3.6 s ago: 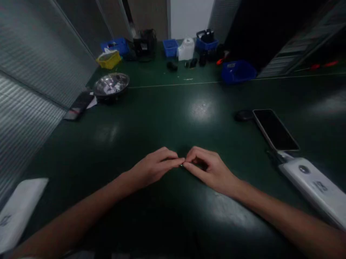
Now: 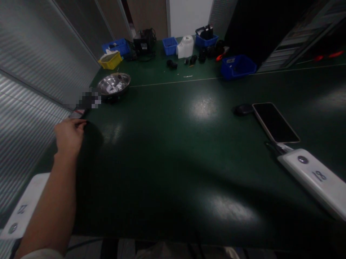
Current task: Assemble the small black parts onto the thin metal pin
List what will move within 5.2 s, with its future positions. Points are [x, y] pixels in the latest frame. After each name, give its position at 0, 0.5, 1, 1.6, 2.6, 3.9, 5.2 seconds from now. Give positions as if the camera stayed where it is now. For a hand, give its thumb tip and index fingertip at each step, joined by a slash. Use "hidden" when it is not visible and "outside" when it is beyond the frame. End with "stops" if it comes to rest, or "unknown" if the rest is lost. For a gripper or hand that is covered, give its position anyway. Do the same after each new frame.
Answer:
small black electronic part: [85, 123] [82, 123] [130, 120] [165, 152] [170, 153] [171, 155] [166, 149]
small black-handled screwdriver: hidden hidden [189, 151] [189, 158] [189, 159] [189, 161] [190, 157]
left hand: [87, 123]/[87, 120] [87, 126]/[83, 123] [128, 125]/[126, 121] [169, 156]/[175, 150] [170, 158]/[178, 152] [169, 160]/[176, 156] [166, 156]/[179, 150]

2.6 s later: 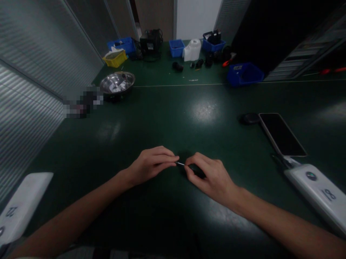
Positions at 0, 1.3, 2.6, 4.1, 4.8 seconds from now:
small black electronic part: [173, 160] [174, 162] [169, 155] [131, 124] [80, 120]
small black-handled screwdriver: [192, 168] [192, 170] [194, 166] [199, 160] [199, 160]
left hand: [173, 166]/[182, 160] [172, 167]/[179, 163] [169, 162]/[182, 157] [134, 129]/[134, 119] [85, 121]/[79, 117]
right hand: [188, 169]/[186, 169] [188, 169]/[187, 170] [190, 166]/[188, 165] [194, 159]/[194, 159] [195, 160]/[194, 159]

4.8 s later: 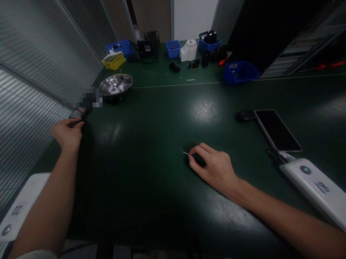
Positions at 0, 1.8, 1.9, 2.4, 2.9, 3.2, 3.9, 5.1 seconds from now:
small black electronic part: [81, 122] [112, 118] [142, 126] [169, 154] [174, 159] [174, 160] [174, 152] [73, 126]
small black-handled screwdriver: [196, 158] [195, 158] [195, 158] [193, 161] [191, 165] [190, 165] [194, 159] [195, 158]
left hand: [85, 122]/[80, 119] [113, 120]/[110, 118] [140, 131]/[138, 126] [170, 158]/[175, 152] [173, 163]/[179, 158] [173, 164]/[181, 159] [168, 158]/[178, 148] [74, 126]/[73, 124]
right hand: [191, 157]/[191, 156] [190, 157]/[191, 156] [190, 157]/[191, 156] [190, 160]/[189, 160] [186, 165]/[185, 164] [186, 165]/[185, 165] [190, 158]/[190, 157] [191, 158]/[190, 156]

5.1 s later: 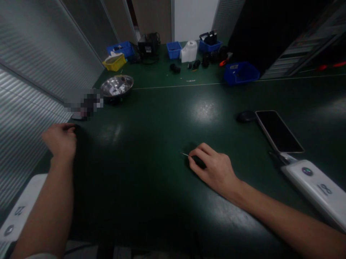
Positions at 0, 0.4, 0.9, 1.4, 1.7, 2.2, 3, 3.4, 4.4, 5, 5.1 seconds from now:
small black electronic part: [74, 127] [74, 128] [73, 128] [76, 125] [149, 128] [171, 156] [175, 159] [175, 159] [172, 153] [175, 155] [165, 146]
left hand: [75, 128]/[74, 125] [76, 128]/[74, 124] [75, 129]/[73, 125] [81, 124]/[76, 122] [145, 135]/[145, 130] [173, 161]/[177, 154] [172, 161]/[178, 159] [172, 162]/[178, 159] [170, 162]/[181, 155] [167, 159]/[176, 155] [158, 149]/[166, 142]
right hand: [191, 159]/[190, 157] [191, 158]/[190, 157] [191, 158]/[191, 157] [190, 158]/[190, 157] [190, 158]/[190, 156] [190, 160]/[188, 159] [189, 164]/[187, 164] [189, 164]/[187, 164] [191, 160]/[190, 160] stops

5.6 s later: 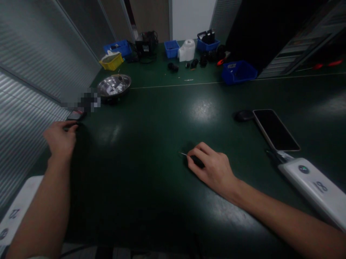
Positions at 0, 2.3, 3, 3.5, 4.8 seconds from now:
small black electronic part: [75, 124] hidden [82, 123] [171, 158] [173, 160]
right hand: [190, 158]/[189, 157] [189, 158]/[189, 158] [189, 158]/[188, 157] [189, 158]/[189, 157] [189, 164]/[187, 165]

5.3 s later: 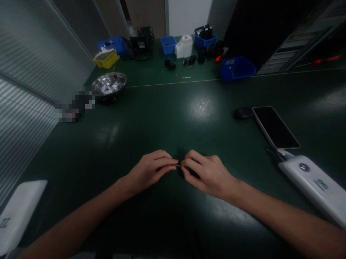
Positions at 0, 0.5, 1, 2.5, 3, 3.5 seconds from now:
small black electronic part: [175, 164] [174, 162] [170, 156] [68, 130] [66, 130] [64, 131]
small black-handled screwdriver: [189, 170] [190, 165] [190, 164] stops
left hand: [173, 169]/[180, 163] [172, 168]/[182, 157] [167, 166]/[179, 155] [69, 130]/[65, 127] [68, 130]/[63, 127] [67, 130]/[63, 131]
right hand: [184, 170]/[183, 169] [186, 165]/[184, 165] [186, 164]/[186, 163] [189, 161]/[188, 160] stops

